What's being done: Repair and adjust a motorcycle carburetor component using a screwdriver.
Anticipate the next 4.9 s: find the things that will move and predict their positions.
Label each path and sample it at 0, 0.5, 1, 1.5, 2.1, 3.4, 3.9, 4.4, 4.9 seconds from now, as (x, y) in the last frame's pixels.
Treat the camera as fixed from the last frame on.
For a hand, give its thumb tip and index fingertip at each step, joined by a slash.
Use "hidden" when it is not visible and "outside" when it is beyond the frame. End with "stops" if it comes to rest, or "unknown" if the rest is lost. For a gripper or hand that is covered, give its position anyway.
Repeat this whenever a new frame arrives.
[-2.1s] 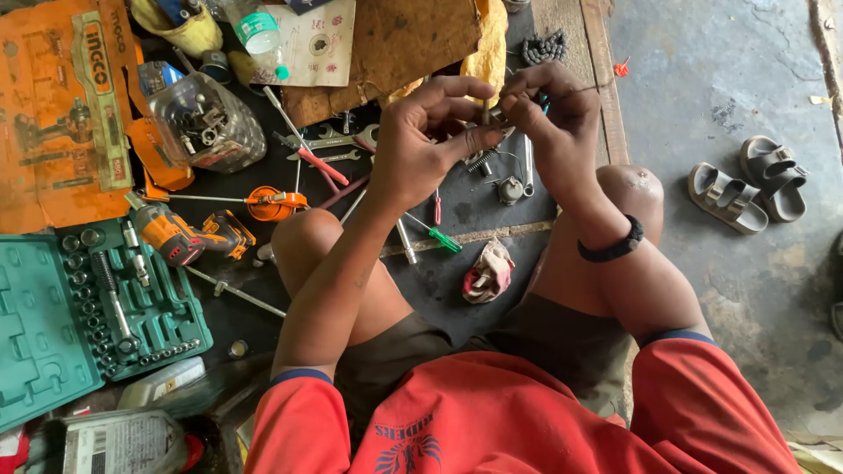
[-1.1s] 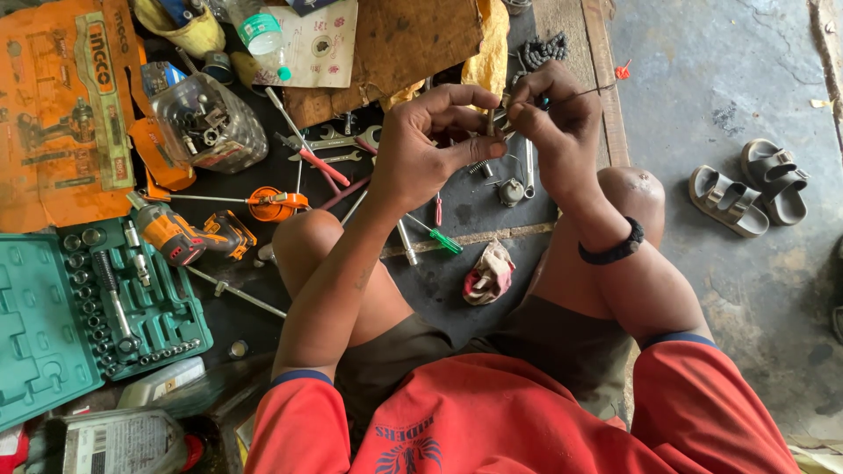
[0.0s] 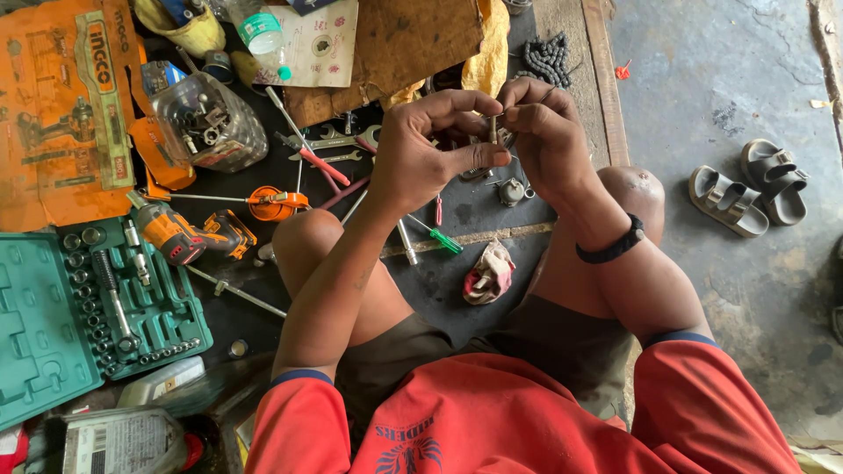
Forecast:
right hand: (515, 116)/(507, 111) (519, 111)/(512, 108) (517, 111)/(511, 106) (511, 114)/(503, 111) (518, 112)/(514, 107) (529, 111)/(526, 107) (518, 120)/(514, 117) (511, 123)/(505, 120) (521, 116)/(514, 113)

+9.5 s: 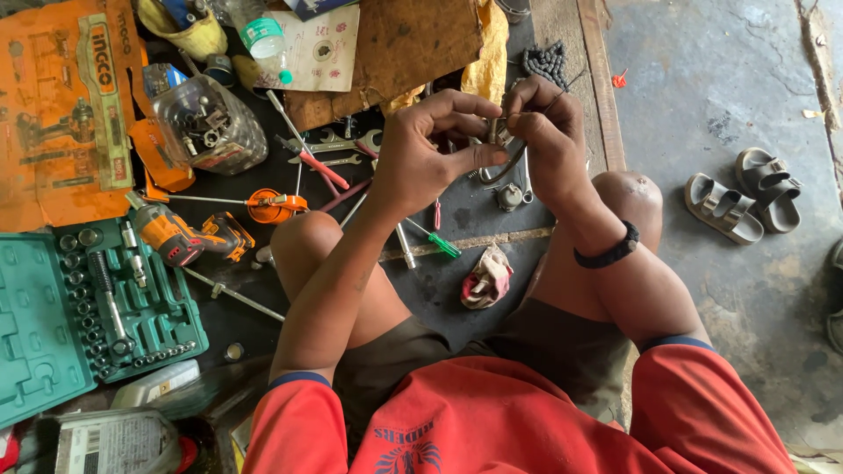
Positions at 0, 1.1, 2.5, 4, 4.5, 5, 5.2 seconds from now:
slender brass jet tube: (493, 130) (493, 130) (494, 133) (492, 127) (491, 119) (491, 111) (490, 109)
left hand: (504, 159)/(496, 114) (504, 158)/(496, 112) (502, 159)/(497, 115) (500, 156)/(494, 108) (468, 110)/(468, 93) (475, 124)/(492, 101) (474, 119)/(486, 100)

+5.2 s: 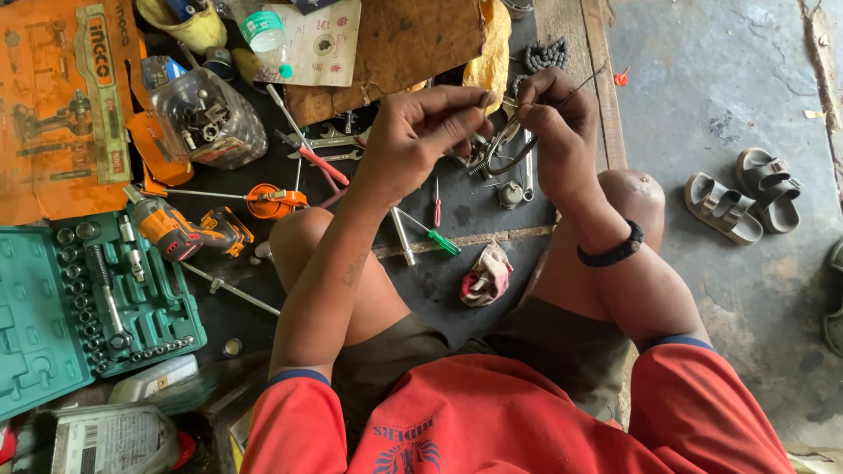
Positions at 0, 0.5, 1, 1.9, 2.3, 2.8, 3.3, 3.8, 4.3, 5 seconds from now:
looped thin steel cable: (508, 142) (490, 145) (506, 130) (511, 118) (528, 117) (540, 111) (542, 98) (548, 102) (551, 91) (545, 82)
slender brass jet tube: (493, 105) (465, 77) hidden hidden hidden hidden hidden hidden hidden hidden
metal carburetor body: (472, 155) (472, 155) (472, 155) (472, 155) (472, 155) (454, 137) (406, 141) (395, 151) stops
left hand: (477, 116)/(489, 96) (455, 81)/(449, 65) (424, 94)/(434, 85) (435, 211)/(432, 209) (439, 202)/(434, 186) (438, 174)/(453, 145) (395, 173)/(390, 154) (428, 179)/(434, 153) (413, 150)/(425, 127) (422, 143)/(425, 139)
right hand: (529, 110)/(526, 113) (498, 103)/(496, 107) (524, 86)/(522, 91) (542, 76)/(538, 89) (558, 77)/(555, 83) (573, 74)/(572, 81) (579, 60)/(579, 65) (588, 64)/(586, 70) (597, 60)/(598, 64) (594, 54)/(594, 55)

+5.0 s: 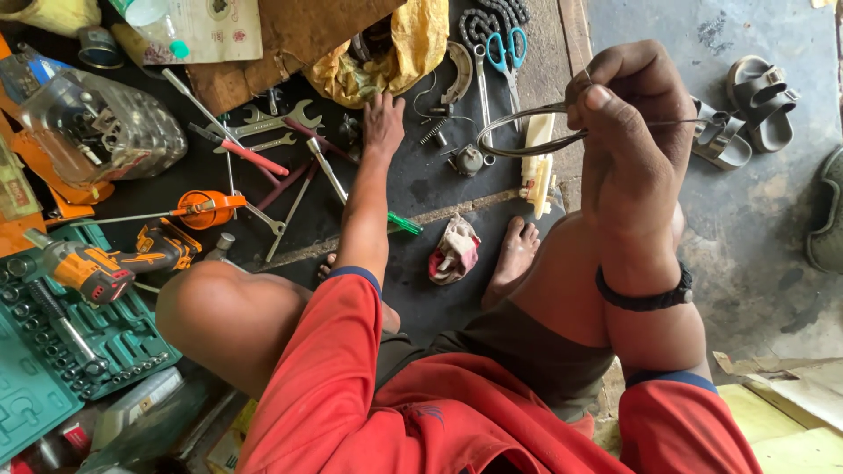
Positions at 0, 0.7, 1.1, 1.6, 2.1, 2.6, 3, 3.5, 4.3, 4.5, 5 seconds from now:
looped thin steel cable: (532, 132) (537, 131) (535, 133) (532, 170) (552, 205) (531, 268) (535, 292) (532, 286) (539, 208) (528, 212) (519, 214)
short brass jet: hidden hidden hidden hidden hidden (485, 237) (499, 270) (502, 263) (512, 158) (502, 165) (493, 170)
crumpled red and white rag: (453, 252) (453, 252) (453, 252) (453, 252) (453, 252) (453, 252) (453, 252) (453, 252) (489, 264) (490, 269) (491, 275)
left hand: (397, 110)/(399, 104) (396, 104)/(394, 103) (401, 121)/(399, 118) (411, 149)/(406, 142) (425, 109)/(427, 109) (464, 249)/(471, 219) (481, 278)/(488, 255) (481, 271)/(473, 238) (491, 248)/(496, 236) (492, 249)/(486, 241) (499, 249)/(490, 239)
right hand: (597, 97)/(597, 97) (603, 101)/(599, 100) (599, 100)/(599, 100) (586, 132)/(589, 133) (585, 154)/(589, 156) (558, 242)/(571, 242) (559, 281)/(567, 278) (514, 265)/(529, 256) (533, 159)/(536, 154) (521, 165)/(529, 164) (511, 172)/(517, 165)

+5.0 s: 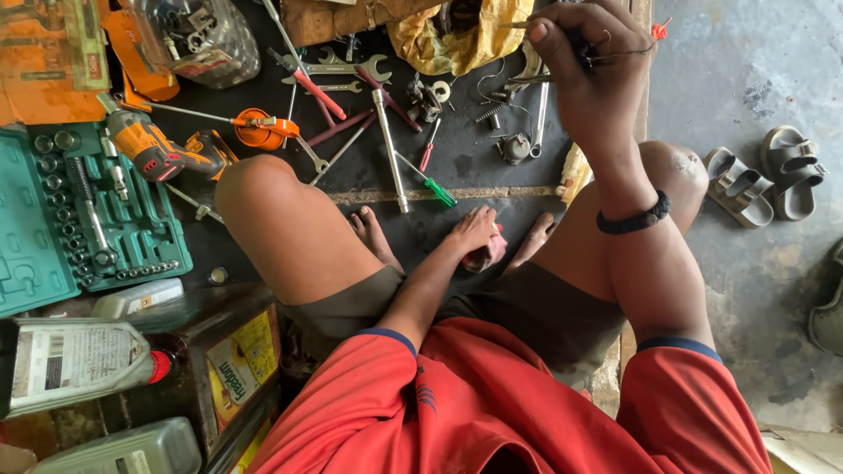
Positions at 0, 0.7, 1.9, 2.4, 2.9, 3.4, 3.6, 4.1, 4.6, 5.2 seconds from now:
looped thin steel cable: (533, 78) (528, 80) (529, 80) (529, 82) (530, 83) (546, 77) (599, 56) (651, 37) (650, 36) (499, 107)
short brass jet: (520, 25) (515, 27) (516, 26) (516, 30) (518, 31) (543, 20) hidden hidden hidden hidden
left hand: (498, 228)/(491, 218) (505, 245)/(497, 233) (489, 251)/(491, 235) (489, 235)/(488, 238) (495, 223)/(497, 207) (492, 228)/(495, 230) (497, 217)/(493, 216) stops
right hand: (535, 28)/(542, 24) (534, 33)/(538, 32) (535, 29)/(539, 31) (535, 32)/(538, 26) (533, 32)/(539, 27) (561, 16)/(566, 24) outside/(652, 19) outside/(741, 5) outside/(737, 7) (504, 72)/(502, 76)

